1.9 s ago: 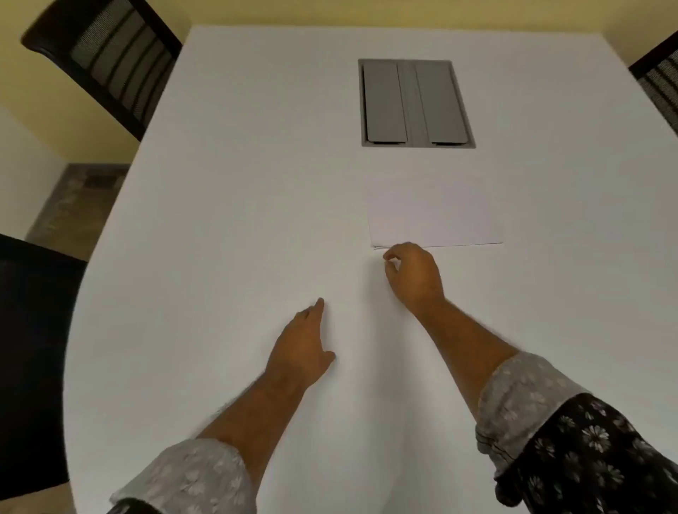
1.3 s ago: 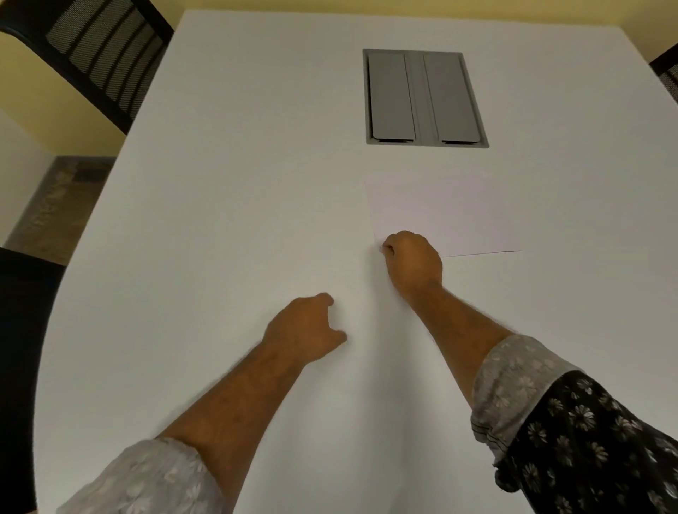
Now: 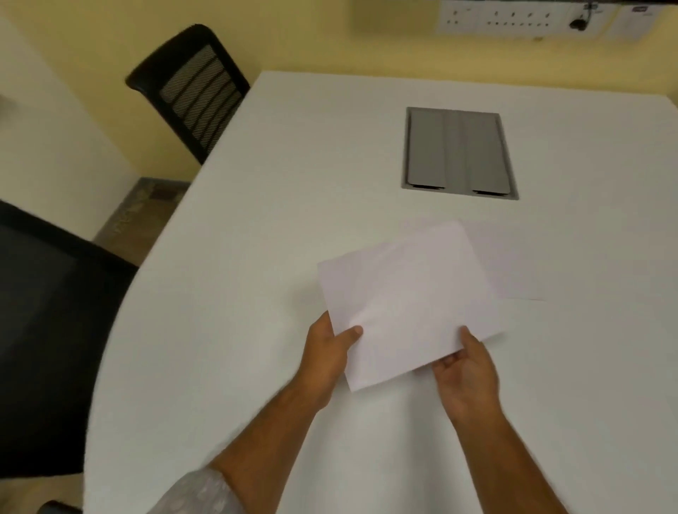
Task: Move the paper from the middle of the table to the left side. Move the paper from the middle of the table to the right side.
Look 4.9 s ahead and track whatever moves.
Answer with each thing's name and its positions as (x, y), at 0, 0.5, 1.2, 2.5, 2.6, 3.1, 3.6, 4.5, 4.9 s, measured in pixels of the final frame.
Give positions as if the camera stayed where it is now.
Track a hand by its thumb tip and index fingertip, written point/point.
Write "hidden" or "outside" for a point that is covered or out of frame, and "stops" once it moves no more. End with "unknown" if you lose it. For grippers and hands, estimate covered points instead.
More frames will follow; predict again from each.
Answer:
white paper sheet: (408, 302) (261, 342) (209, 359) (218, 355) stops
left hand: (351, 329)/(347, 307) (193, 394)/(191, 377) (138, 396)/(125, 377) (159, 452)/(158, 398) (174, 482)/(177, 420) outside unknown
right hand: (453, 330)/(450, 319) (295, 379)/(299, 371) (244, 415)/(247, 422) (212, 483)/(263, 424) outside/(274, 451) outside unknown

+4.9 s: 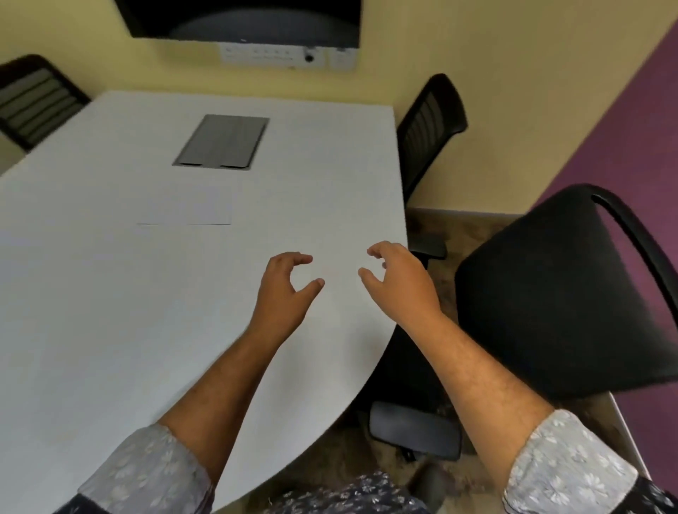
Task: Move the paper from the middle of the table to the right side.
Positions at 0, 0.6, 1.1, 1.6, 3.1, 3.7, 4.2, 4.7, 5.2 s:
white paper sheet: (189, 205) (189, 205) (189, 205) (189, 205) (200, 206) (195, 205) (212, 204) (216, 206) (241, 227)
left hand: (320, 279)/(311, 258) (293, 269)/(278, 259) (241, 243)/(229, 238) (245, 245)/(228, 236) (220, 222)/(213, 216) (219, 215)/(210, 214) (217, 216)/(217, 213) (224, 215)/(207, 209) (218, 238)/(196, 239)
right hand: (361, 268)/(370, 251) (338, 235)/(338, 224) (275, 229)/(277, 222) (245, 229)/(245, 224) (236, 214)/(233, 213) (239, 209)/(233, 201) (240, 199)/(239, 194) (240, 204)/(239, 200) (272, 222)/(269, 219)

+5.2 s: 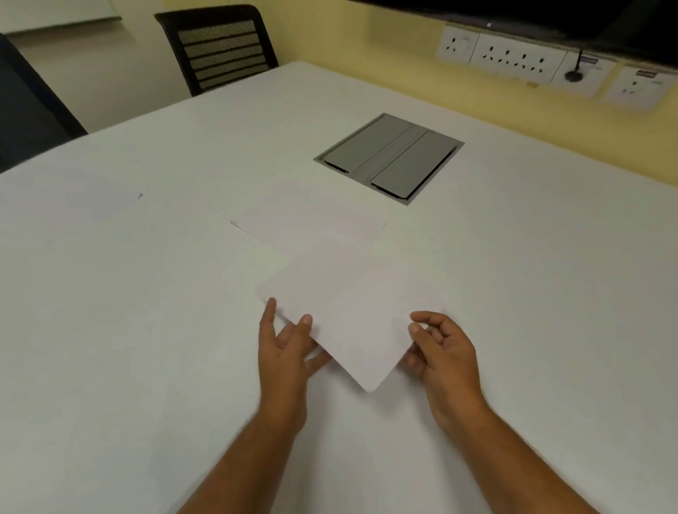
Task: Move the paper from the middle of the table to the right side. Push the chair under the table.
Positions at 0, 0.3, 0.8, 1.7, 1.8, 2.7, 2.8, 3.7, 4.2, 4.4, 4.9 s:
white paper sheet: (355, 307) (404, 405) outside outside outside outside outside outside stops
left hand: (307, 320)/(276, 298) (324, 373)/(294, 342) outside/(399, 458) outside/(396, 489) outside/(398, 493) outside/(397, 501) outside/(401, 502) unknown
right hand: (413, 330)/(410, 320) (486, 432)/(480, 423) outside outside outside outside outside unknown

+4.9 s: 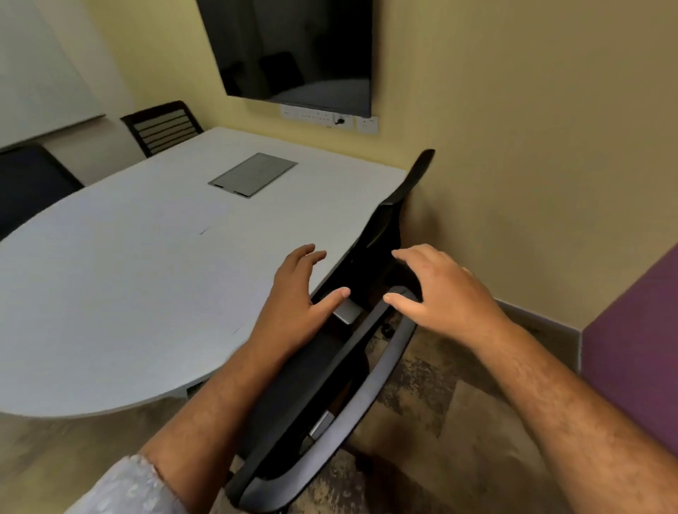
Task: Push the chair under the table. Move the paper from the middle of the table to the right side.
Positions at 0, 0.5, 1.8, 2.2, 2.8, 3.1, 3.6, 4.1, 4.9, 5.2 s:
white paper sheet: (182, 215) (182, 215) (182, 215) (182, 215) (182, 215) (182, 215) (198, 216) (199, 212) (239, 173) (266, 174)
left hand: (346, 286)/(325, 250) (361, 233)/(337, 212) (309, 183)/(287, 179) (251, 190)/(236, 192) (210, 220)/(196, 227) (204, 223)/(193, 230) (204, 229)/(194, 228) (204, 232)/(198, 224) (214, 214)/(218, 217) (273, 195)/(272, 197)
right hand: (386, 290)/(394, 247) (389, 206)/(391, 181) (326, 162)/(319, 152) (271, 162)/(269, 158) (242, 193)/(243, 192) (238, 204)/(238, 203) (230, 207)/(230, 205) (233, 206)/(228, 203) (274, 169)/(269, 167) (301, 169)/(297, 166)

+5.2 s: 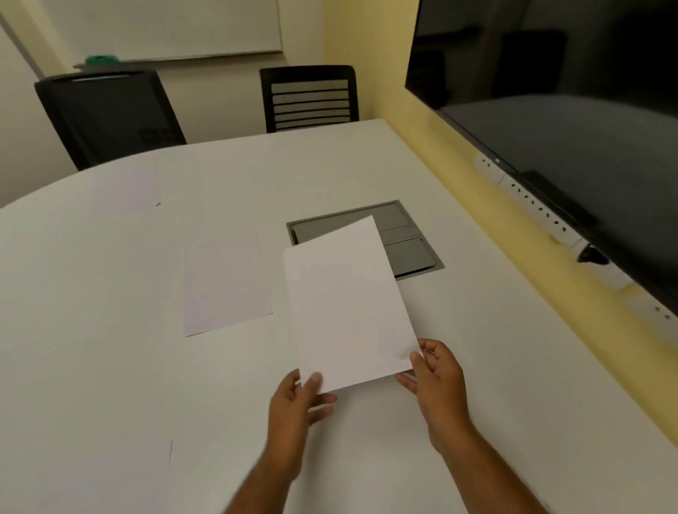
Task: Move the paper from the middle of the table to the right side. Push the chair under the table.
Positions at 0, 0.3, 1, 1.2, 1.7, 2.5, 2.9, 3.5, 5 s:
white paper sheet: (347, 305) (388, 356) (428, 404) (428, 404) (428, 404) (428, 404) hidden hidden hidden
left hand: (317, 384)/(318, 377) (363, 442)/(356, 423) (418, 512)/(402, 466) outside/(412, 464) outside/(406, 467) outside unknown
right hand: (419, 358)/(412, 349) (461, 409)/(454, 395) (499, 453)/(500, 430) (489, 468)/(487, 432) (476, 472)/(476, 432) outside unknown

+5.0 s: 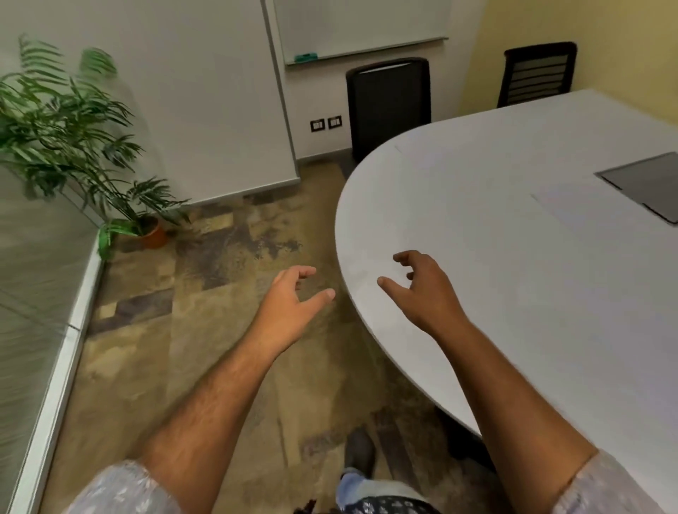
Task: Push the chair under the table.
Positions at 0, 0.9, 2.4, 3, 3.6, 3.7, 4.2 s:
left hand: (329, 281)/(312, 260) (260, 113)/(260, 115) (388, 24)/(396, 26) (447, 36)/(458, 37) (511, 34)/(518, 42) (518, 34)/(526, 42) (540, 35)/(546, 43)
right hand: (374, 269)/(390, 247) (297, 130)/(314, 123) (385, 39)/(405, 46) (447, 39)/(460, 54) (494, 42)/(497, 57) (500, 40)/(501, 55) (521, 49)/(520, 59)

